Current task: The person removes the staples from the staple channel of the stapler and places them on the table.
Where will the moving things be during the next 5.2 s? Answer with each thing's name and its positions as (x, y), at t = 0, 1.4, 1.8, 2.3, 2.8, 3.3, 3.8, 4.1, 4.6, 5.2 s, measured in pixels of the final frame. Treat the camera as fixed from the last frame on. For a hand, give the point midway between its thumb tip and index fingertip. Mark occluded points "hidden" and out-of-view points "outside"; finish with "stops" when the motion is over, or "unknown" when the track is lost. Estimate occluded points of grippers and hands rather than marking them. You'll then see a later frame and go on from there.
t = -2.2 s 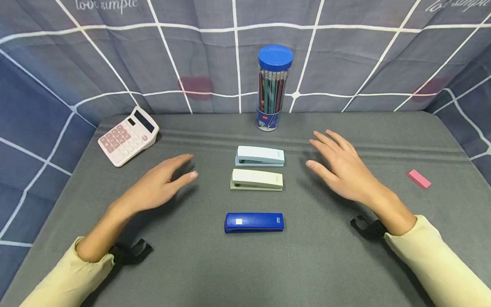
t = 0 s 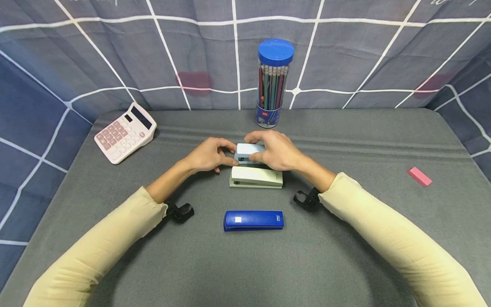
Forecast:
light blue stapler: (256, 153) (255, 152) (260, 154) (263, 156) (263, 156) (266, 156) (265, 156) (265, 156) (260, 157) (254, 158)
right hand: (245, 150) (245, 153) (254, 144) (272, 134) (292, 132) (315, 146) (315, 144) (305, 135) (261, 149) (254, 157)

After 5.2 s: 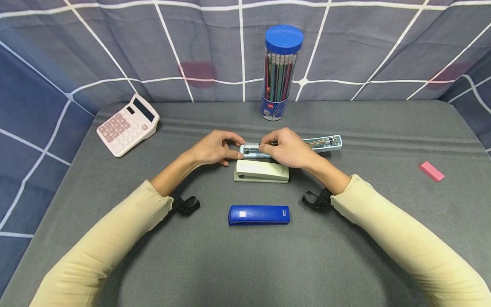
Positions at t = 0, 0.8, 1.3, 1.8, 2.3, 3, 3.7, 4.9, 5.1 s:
light blue stapler: (259, 152) (257, 152) (256, 153) (253, 154) (253, 154) (253, 154) (258, 152) (267, 152) (270, 151)
silver strip of staples: (252, 145) (251, 145) (250, 145) (247, 145) (247, 144) (251, 145) (256, 140) (279, 143) (287, 146)
right hand: (260, 151) (257, 156) (254, 150) (248, 148) (247, 144) (246, 147) (251, 138) (274, 144) (280, 149)

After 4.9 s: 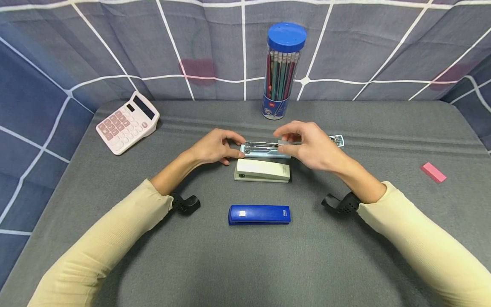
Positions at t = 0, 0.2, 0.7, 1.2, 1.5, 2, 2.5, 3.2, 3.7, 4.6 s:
silver strip of staples: (281, 142) (288, 145) (308, 152) (354, 143) (362, 144) (358, 155) stops
right hand: (275, 143) (281, 148) (298, 152) (347, 146) (356, 148) (353, 158) (351, 158) (351, 157) (352, 157) (296, 158)

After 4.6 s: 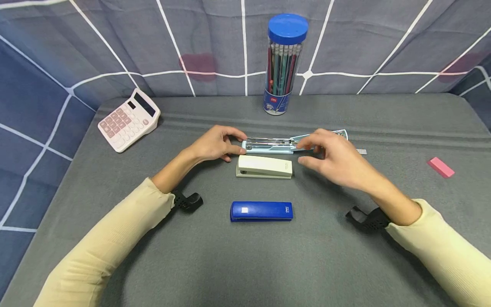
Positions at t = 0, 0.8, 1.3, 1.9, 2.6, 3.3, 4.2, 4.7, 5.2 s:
left hand: (244, 146) (237, 153) (240, 172) stops
right hand: (298, 154) (278, 168) (278, 169) (252, 170) (253, 170) (259, 166) (298, 162) (318, 168) (319, 169)

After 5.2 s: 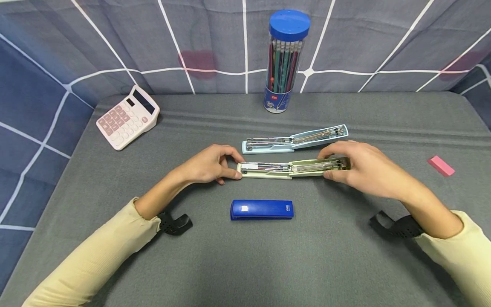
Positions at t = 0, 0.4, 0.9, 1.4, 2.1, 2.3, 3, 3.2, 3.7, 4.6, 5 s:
pale green stapler: (272, 170) (272, 170) (264, 170) (259, 170) (258, 171) (259, 171) (260, 168) (260, 167) (260, 167) (261, 166) (254, 171)
right hand: (320, 168) (291, 169) (263, 171) (256, 175) (256, 174) (255, 174) (246, 170) (246, 167) stops

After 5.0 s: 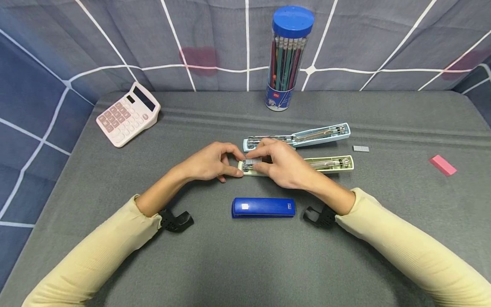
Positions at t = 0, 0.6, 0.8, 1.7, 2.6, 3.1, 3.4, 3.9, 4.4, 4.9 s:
pale green stapler: (255, 169) (257, 169) (259, 170) (272, 168) stops
silver strip of staples: (254, 161) (259, 160) (263, 163) (303, 170) (365, 160) (370, 164) (368, 166) stops
right hand: (247, 163) (251, 162) (253, 166) (296, 173) (359, 162) (367, 165) (364, 167) (363, 168) (364, 168) (368, 165)

